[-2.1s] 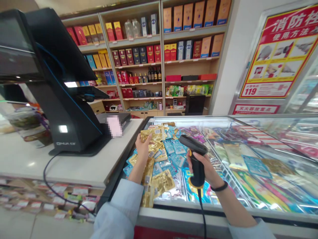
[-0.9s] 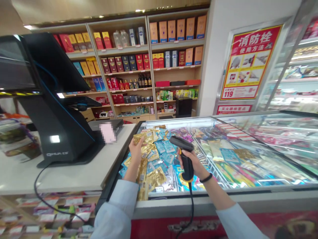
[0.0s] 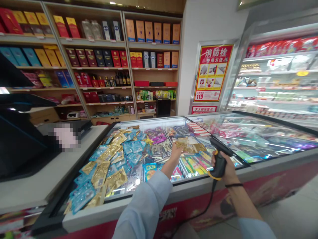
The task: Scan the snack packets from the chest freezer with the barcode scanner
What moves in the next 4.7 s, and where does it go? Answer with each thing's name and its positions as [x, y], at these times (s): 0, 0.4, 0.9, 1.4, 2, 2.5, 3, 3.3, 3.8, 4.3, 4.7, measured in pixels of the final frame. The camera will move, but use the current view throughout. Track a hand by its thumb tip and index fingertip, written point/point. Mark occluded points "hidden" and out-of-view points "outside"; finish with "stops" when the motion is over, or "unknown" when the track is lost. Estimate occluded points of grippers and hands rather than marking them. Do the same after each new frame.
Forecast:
black barcode scanner: [220, 157] [222, 156] [220, 157] [221, 157] [176, 145] [140, 152] [140, 152] [139, 152] [136, 154] [133, 157] [133, 158]
gold snack packet: hidden hidden hidden hidden hidden hidden [113, 153] [112, 153] [117, 141] stops
left hand: [185, 146]/[180, 142] [189, 151]/[181, 140] [192, 151]/[185, 142] unknown
right hand: [219, 152]/[214, 154] [221, 150]/[218, 153] [217, 150]/[215, 153] [219, 149]/[217, 153] [173, 140]/[171, 143] [137, 146]/[135, 150] [138, 146]/[137, 150] [136, 147]/[135, 151] [131, 151]/[133, 155] [127, 157]/[130, 163] [127, 157]/[130, 162]

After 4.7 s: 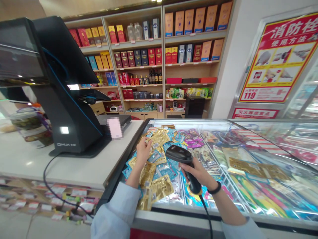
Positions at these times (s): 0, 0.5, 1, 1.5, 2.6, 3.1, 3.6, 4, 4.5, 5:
black barcode scanner: [186, 167] [189, 168] [295, 172] outside outside outside outside [313, 172] [206, 164] [177, 168]
gold snack packet: [158, 139] [156, 137] [199, 135] [216, 146] [248, 166] [250, 164] [243, 167] stops
left hand: [152, 140]/[151, 141] [149, 140]/[148, 141] [194, 133]/[189, 135] unknown
right hand: [180, 165]/[182, 171] [185, 162]/[183, 166] [288, 161]/[273, 162] outside outside outside outside [316, 162]/[301, 160] [203, 159]/[200, 158] [174, 161]/[170, 164]

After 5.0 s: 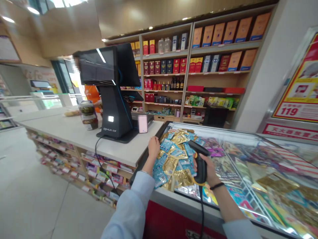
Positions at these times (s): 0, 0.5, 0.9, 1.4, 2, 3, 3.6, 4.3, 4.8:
black barcode scanner: [201, 161] [204, 161] [204, 162] [204, 164] [202, 165] [202, 167] [203, 167] [252, 168] outside
blue snack packet: [166, 145] [167, 144] [167, 136] [170, 138] [169, 136] [169, 136] [167, 136] [184, 129] [285, 181]
left hand: [156, 139]/[158, 139] [169, 147]/[161, 143] [166, 140]/[164, 139] [172, 140]/[171, 139] [171, 139]/[171, 141] [170, 139]/[171, 140] [169, 139]/[170, 141] [185, 133]/[182, 131] [284, 188]/[278, 168]
right hand: [198, 154]/[193, 157] [202, 154]/[197, 157] [204, 155]/[198, 157] [201, 156]/[196, 159] [200, 157]/[194, 160] [199, 160]/[194, 162] [201, 160]/[196, 162] [257, 162]/[245, 162] outside

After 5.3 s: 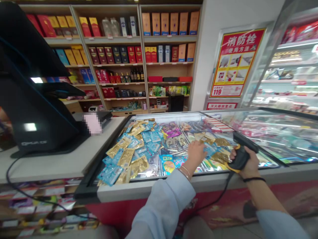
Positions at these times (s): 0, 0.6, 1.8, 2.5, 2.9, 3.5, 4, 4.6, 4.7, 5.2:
black barcode scanner: [242, 152] [243, 153] [153, 138] [150, 140] [151, 140] [152, 140] [153, 137] [211, 133] [223, 136] [257, 149]
gold snack packet: hidden hidden [126, 142] [128, 129] [128, 129] [128, 129] [129, 127] [168, 124] [179, 126] [210, 138]
left hand: [206, 152]/[206, 147] [206, 143]/[204, 137] [121, 150]/[120, 145] [127, 132]/[125, 133] [127, 132]/[126, 133] [127, 133]/[126, 133] [127, 132]/[126, 132] [166, 128]/[164, 127] [175, 130]/[173, 129] [205, 139]/[203, 136]
right hand: [243, 147]/[236, 148] [245, 148]/[239, 149] [149, 131]/[149, 136] [145, 137]/[147, 140] [145, 137]/[148, 141] [146, 137]/[148, 140] [150, 133]/[150, 136] [208, 127]/[205, 132] [220, 130]/[217, 134] [258, 143]/[249, 146]

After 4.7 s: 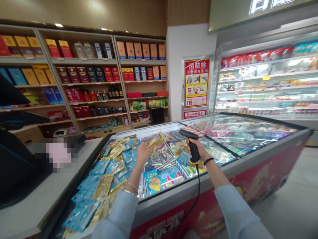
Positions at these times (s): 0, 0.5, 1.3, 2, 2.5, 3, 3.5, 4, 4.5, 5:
black barcode scanner: [192, 145] [218, 151] [216, 153] [160, 158] [143, 168] [145, 167] [132, 150] [140, 145] [137, 150] [135, 153]
gold snack packet: [158, 141] [184, 147] [194, 151] [191, 154] stops
blue snack packet: hidden hidden hidden hidden [100, 166] [99, 161] [95, 157] [107, 149] [110, 149] [106, 150]
left hand: [154, 145]/[153, 145] [182, 149]/[180, 146] [191, 150]/[189, 146] [104, 153]/[106, 151] [99, 167]/[90, 172] [102, 166]/[95, 161] [97, 157]/[87, 153] [110, 151]/[100, 145] [111, 151]/[109, 150] [108, 151]/[104, 153]
right hand: [189, 139]/[188, 143] [217, 145]/[213, 149] [215, 148]/[212, 151] [157, 153]/[155, 156] [140, 162]/[139, 167] [144, 161]/[140, 165] [128, 149]/[130, 150] [135, 149]/[137, 148] [133, 154]/[136, 156] [131, 157]/[135, 159]

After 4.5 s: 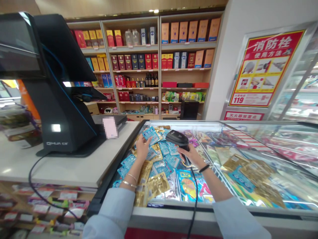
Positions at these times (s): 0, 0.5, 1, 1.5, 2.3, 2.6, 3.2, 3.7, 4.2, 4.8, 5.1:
black barcode scanner: [181, 145] [179, 149] [177, 149] [205, 142] outside outside outside [304, 165] [190, 153] stops
blue snack packet: [151, 135] [147, 135] [147, 135] [179, 144] [238, 160] [241, 167] stops
gold snack packet: hidden hidden hidden hidden hidden hidden hidden hidden [141, 150] [142, 149] [150, 142]
right hand: [176, 149]/[178, 151] [174, 152]/[177, 155] [174, 153]/[177, 155] [198, 145]/[197, 145] [314, 180]/[307, 180] outside/[313, 183] [316, 186]/[314, 184] [292, 162]/[287, 160] [187, 154]/[187, 154] stops

